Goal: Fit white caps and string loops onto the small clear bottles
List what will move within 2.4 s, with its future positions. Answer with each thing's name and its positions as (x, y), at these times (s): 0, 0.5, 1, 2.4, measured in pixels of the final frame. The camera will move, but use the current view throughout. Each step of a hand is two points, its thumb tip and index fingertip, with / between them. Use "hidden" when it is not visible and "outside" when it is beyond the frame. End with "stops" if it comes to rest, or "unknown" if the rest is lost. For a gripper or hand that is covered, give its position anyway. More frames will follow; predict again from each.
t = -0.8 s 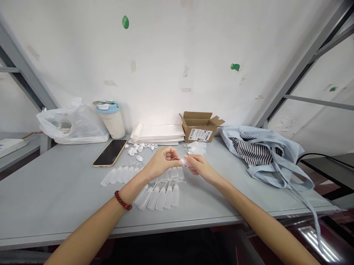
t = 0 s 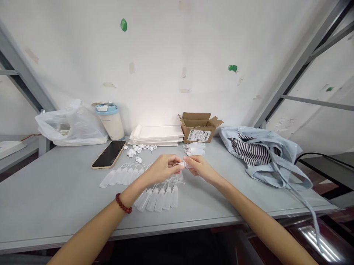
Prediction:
left hand: (185, 166)/(184, 169) (180, 156)/(176, 164) (180, 154)/(179, 164) (182, 158)/(176, 170)
right hand: (183, 157)/(193, 166) (184, 157)/(183, 156) (186, 157)/(183, 155) (186, 156)/(183, 159)

